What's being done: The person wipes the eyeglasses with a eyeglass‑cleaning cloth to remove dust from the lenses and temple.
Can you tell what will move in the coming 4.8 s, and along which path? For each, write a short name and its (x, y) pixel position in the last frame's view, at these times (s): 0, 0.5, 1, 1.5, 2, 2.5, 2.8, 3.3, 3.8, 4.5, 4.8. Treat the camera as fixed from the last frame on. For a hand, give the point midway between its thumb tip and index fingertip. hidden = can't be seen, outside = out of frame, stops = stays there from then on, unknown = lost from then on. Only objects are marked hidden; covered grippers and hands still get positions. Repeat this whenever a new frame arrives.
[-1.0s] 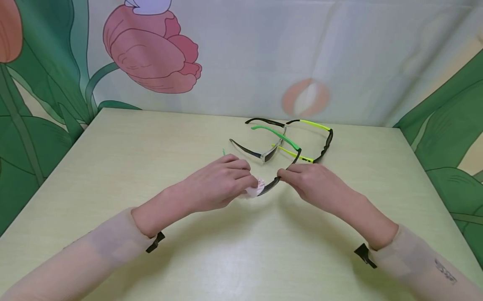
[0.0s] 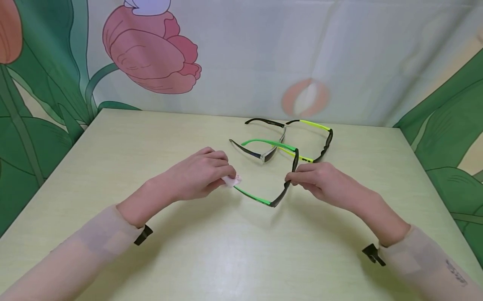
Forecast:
black sunglasses with green temples: (286, 181) (289, 181) (285, 179) (281, 176) (282, 177) (286, 179) (290, 181) (290, 186) (282, 192) (266, 202) (265, 201)
pale pink cleaning cloth: (232, 180) (220, 163) (248, 182) (260, 195) (257, 196) (240, 187) (230, 180) (221, 164) (240, 159) (259, 163) (261, 165)
left hand: (224, 178) (217, 163) (241, 181) (252, 191) (249, 192) (234, 184) (224, 179) (218, 164) (234, 159) (250, 162) (254, 163)
right hand: (283, 179) (286, 179) (282, 178) (276, 176) (277, 178) (282, 177) (286, 178) (285, 184) (276, 191) (263, 198) (264, 196)

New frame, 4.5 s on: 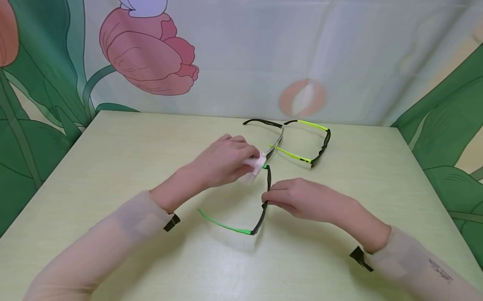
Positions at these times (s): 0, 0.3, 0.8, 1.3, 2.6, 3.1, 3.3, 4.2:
pale pink cleaning cloth: (257, 164) (259, 165) (256, 164) (242, 157) (246, 156) (261, 168) (261, 168) (240, 156)
left hand: (248, 163) (252, 164) (249, 163) (236, 160) (240, 157) (252, 166) (252, 167) (235, 158)

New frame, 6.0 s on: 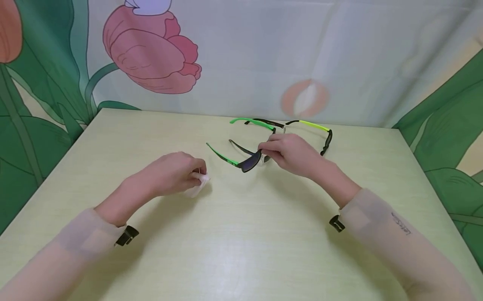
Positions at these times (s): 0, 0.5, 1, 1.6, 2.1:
black sunglasses with green temples: (260, 150) (241, 147) (235, 144) (231, 142) (230, 143)
pale pink cleaning cloth: (199, 183) (212, 195) (219, 202) (222, 205) (209, 199)
left hand: (201, 178) (213, 190) (218, 195) (221, 197) (212, 190)
right hand: (254, 152) (240, 149) (233, 147) stops

